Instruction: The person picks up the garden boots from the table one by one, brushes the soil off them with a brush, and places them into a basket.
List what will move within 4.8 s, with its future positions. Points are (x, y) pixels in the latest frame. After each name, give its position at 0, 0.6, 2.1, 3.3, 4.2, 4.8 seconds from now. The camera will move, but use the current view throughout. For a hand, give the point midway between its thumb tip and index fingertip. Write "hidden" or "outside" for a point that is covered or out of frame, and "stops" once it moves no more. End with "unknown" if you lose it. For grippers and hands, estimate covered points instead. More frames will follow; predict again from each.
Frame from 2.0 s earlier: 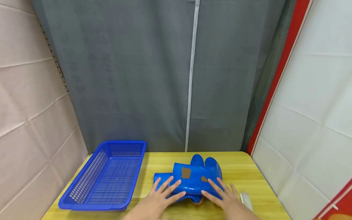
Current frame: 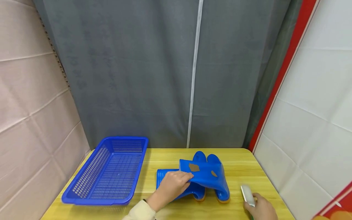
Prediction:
blue rubber boot with orange sole: (207, 175) (211, 183) (211, 183) (207, 182) (213, 178) (236, 167)
white brush with green handle: (249, 197) (247, 192) (242, 183) (232, 184) (237, 182) (262, 167)
left hand: (193, 182) (207, 206) (213, 210) (202, 203) (215, 192) (231, 149)
right hand: (248, 201) (246, 195) (243, 184) (232, 189) (241, 187) (263, 171)

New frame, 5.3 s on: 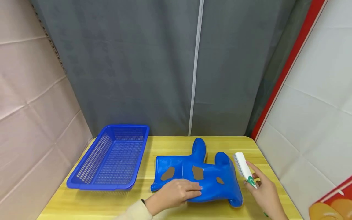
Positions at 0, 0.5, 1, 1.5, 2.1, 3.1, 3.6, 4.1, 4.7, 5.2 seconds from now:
white brush with green handle: (246, 171) (234, 173) (235, 175) (235, 175) (237, 181) (227, 174) (221, 175) (221, 175) (222, 178) (223, 182)
left hand: (199, 197) (217, 205) (216, 203) (201, 188) (199, 190) (198, 189) (195, 190) stops
right hand: (247, 173) (235, 177) (236, 178) (237, 180) (239, 189) (233, 181) (226, 181) (226, 181) (227, 185) (228, 190)

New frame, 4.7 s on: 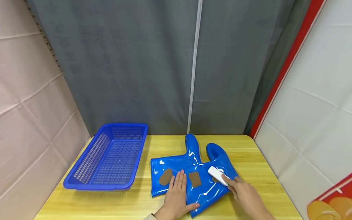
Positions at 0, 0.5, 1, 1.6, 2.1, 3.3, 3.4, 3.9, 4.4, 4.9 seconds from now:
white brush with green handle: (221, 177) (222, 181) (227, 181) (221, 178) (219, 185) (218, 189) (218, 184) (222, 185) (223, 180) (222, 184)
right hand: (226, 184) (227, 189) (232, 188) (226, 185) (223, 194) (223, 195) (223, 193) (226, 194) (227, 188) (226, 193)

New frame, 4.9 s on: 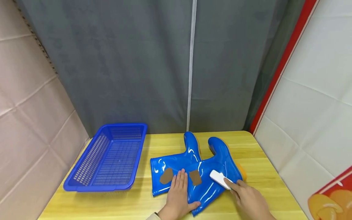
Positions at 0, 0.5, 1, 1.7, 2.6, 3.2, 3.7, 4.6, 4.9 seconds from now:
white brush with green handle: (223, 181) (226, 178) (220, 179) (218, 186) (225, 177) (226, 177) (234, 179) (231, 182) (221, 179)
right hand: (228, 190) (229, 186) (225, 185) (224, 193) (231, 184) (232, 185) (239, 187) (236, 191) (226, 187)

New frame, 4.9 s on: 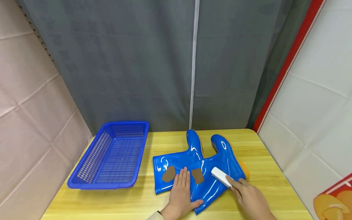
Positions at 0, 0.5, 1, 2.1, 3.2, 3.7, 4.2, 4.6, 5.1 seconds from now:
white brush with green handle: (224, 178) (237, 180) (228, 174) (232, 177) (224, 189) (224, 187) (206, 173) (208, 177) (212, 180)
right hand: (229, 186) (241, 189) (233, 182) (237, 185) (230, 197) (229, 195) (210, 180) (211, 184) (216, 190)

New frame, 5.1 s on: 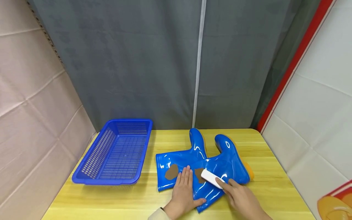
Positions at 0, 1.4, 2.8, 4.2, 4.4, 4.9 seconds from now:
white brush with green handle: (215, 180) (208, 174) (210, 167) (224, 184) (227, 183) (209, 168)
right hand: (218, 189) (211, 181) (215, 173) (227, 191) (232, 190) (213, 174)

